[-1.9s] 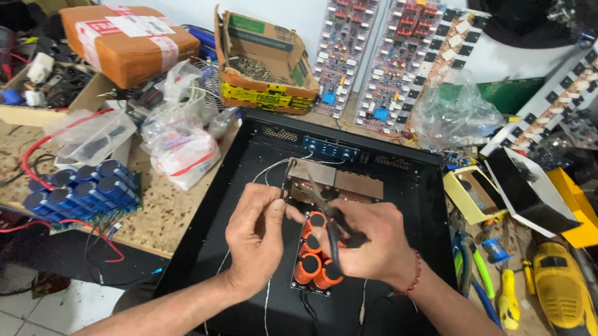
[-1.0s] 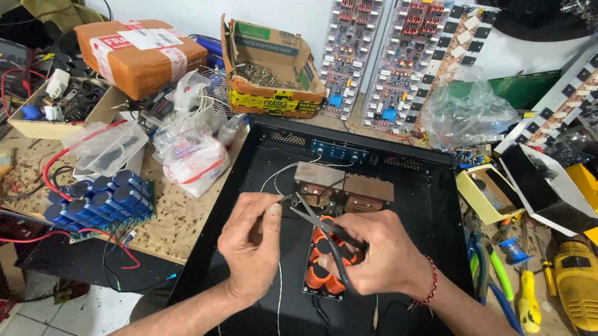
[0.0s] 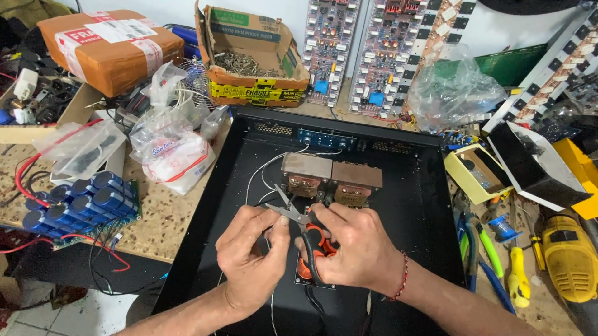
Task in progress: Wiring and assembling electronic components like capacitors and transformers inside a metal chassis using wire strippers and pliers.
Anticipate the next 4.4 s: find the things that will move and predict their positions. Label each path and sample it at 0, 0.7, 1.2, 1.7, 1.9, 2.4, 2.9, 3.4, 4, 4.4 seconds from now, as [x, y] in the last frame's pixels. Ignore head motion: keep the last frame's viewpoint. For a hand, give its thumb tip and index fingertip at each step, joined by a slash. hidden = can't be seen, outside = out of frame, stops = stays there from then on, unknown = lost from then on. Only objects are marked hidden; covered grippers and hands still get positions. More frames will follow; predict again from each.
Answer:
black and orange scissors: [308, 227] [308, 223] [310, 229] [311, 226] [309, 225] [308, 227] [310, 218] [308, 222] [317, 218] [318, 216]
black wires: [285, 211] [288, 211] [290, 220] [288, 215] [288, 215] [287, 218] [284, 207] [287, 213] [297, 223] [294, 213]
left hand: [281, 219]/[283, 218] [285, 219]/[291, 225] [291, 227]/[295, 235] [286, 221]/[289, 235] [284, 218]/[288, 241] [283, 219]/[292, 236] [283, 215]/[288, 228] [281, 214]/[292, 231] [289, 212]/[290, 232] [292, 217]/[290, 223]
right hand: [305, 242]/[312, 207] [295, 237]/[310, 198] [324, 230]/[321, 211] [301, 246]/[309, 216] [300, 239]/[311, 201] [323, 234]/[316, 201] [334, 225]/[328, 208] [310, 237]/[315, 201] [332, 214]/[330, 198] [342, 230]/[333, 202]

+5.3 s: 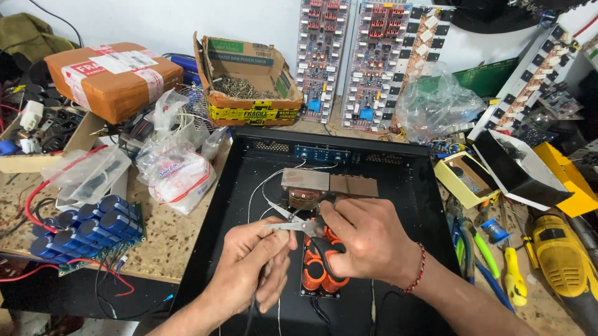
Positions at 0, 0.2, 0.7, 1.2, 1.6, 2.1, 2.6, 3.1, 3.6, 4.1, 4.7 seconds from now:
black and orange scissors: [313, 231] [316, 229] [312, 230] [315, 230] [314, 232] [316, 232] [330, 225] [391, 280] [387, 275] [380, 266] [380, 266]
black wires: [287, 228] [288, 224] [290, 223] [290, 223] [292, 217] [291, 220] [287, 211] [292, 218] [313, 247] outside [346, 266]
left hand: [289, 233]/[294, 252] [289, 229]/[293, 250] [290, 228]/[294, 250] [289, 227]/[297, 247] [291, 231]/[294, 246] [289, 229]/[293, 244] [281, 224]/[289, 219] [286, 231]/[293, 222] [310, 252]/[318, 252] outside [335, 267]/[328, 285]
right hand: [339, 237]/[326, 212] [334, 228]/[331, 213] [307, 246]/[312, 213] [340, 240]/[323, 211] [328, 243]/[323, 222] [339, 244]/[331, 222] [320, 255]/[313, 255] [401, 277]/[401, 276] [319, 242]/[318, 249] outside [558, 289]/[569, 284]

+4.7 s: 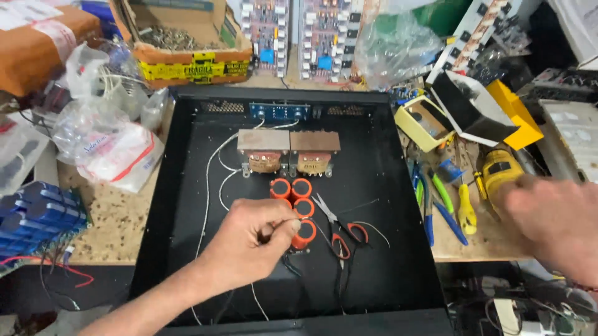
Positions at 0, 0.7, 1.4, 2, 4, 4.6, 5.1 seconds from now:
black wires: [306, 221] [320, 244] [321, 254] [329, 254] [319, 300] [298, 236] [220, 294]
left hand: [296, 223]/[289, 243] [310, 240]/[310, 250] [314, 256]/[313, 256] [321, 257]/[324, 268] [293, 299]/[311, 290] [271, 251]/[289, 243] [182, 320]/[192, 311]
right hand: [502, 213]/[511, 207] [328, 246]/[323, 244] [345, 257]/[322, 251] [341, 229]/[346, 233] [354, 278]/[344, 279] [309, 245]/[306, 230] [235, 287]/[235, 284]

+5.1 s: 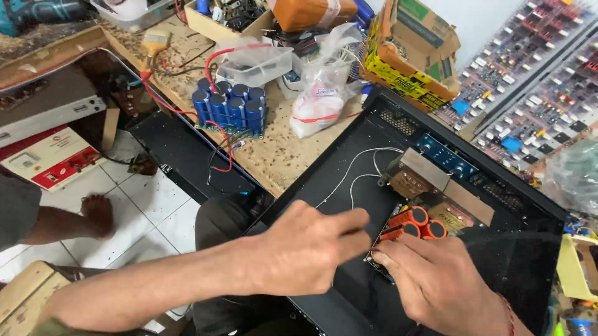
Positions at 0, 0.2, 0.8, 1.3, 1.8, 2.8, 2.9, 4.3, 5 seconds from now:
black wires: [371, 250] [362, 244] [405, 239] [434, 252] [472, 257] [467, 261] [465, 259] [395, 219] [464, 212]
teal-handled combination pliers: [554, 314] [554, 314] [554, 314] [554, 314] [554, 314] [554, 314] [554, 314] [554, 314] outside
left hand: [334, 244]/[347, 244] [342, 235]/[331, 250] [390, 226]/[384, 233] [418, 237]/[404, 255] [470, 244]/[461, 258] [454, 260]/[467, 257] [453, 262]/[469, 257] [383, 219]/[400, 219] [453, 210]/[469, 213]
right hand: [384, 255]/[382, 252] [378, 250]/[371, 250] [419, 247]/[418, 261] [468, 261]/[454, 264] [487, 266]/[476, 264] [473, 274]/[450, 274] [471, 272]/[450, 272] [533, 306]/[563, 328] outside

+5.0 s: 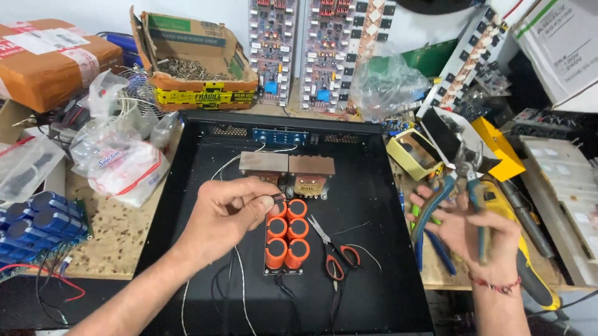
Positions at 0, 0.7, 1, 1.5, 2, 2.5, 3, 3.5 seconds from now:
black wires: [278, 198] [271, 220] [275, 224] [276, 229] [276, 234] [278, 230] [280, 232] [276, 223]
teal-handled combination pliers: [462, 182] [342, 219] [340, 219] [338, 222] [335, 225] [337, 225] [340, 230] [342, 226]
left hand: [270, 202]/[282, 197] [267, 223]/[281, 218] [273, 227]/[283, 225] [270, 231]/[285, 227] [264, 236]/[284, 243] [273, 230]/[272, 250] [273, 233]/[284, 242] [267, 228]/[268, 246]
right hand: [460, 217]/[448, 197] [389, 222]/[375, 212] [383, 214]/[378, 221] [373, 206]/[378, 222] [373, 214]/[375, 223] [369, 235]/[367, 228] [373, 243]/[370, 243] [363, 232]/[371, 234]

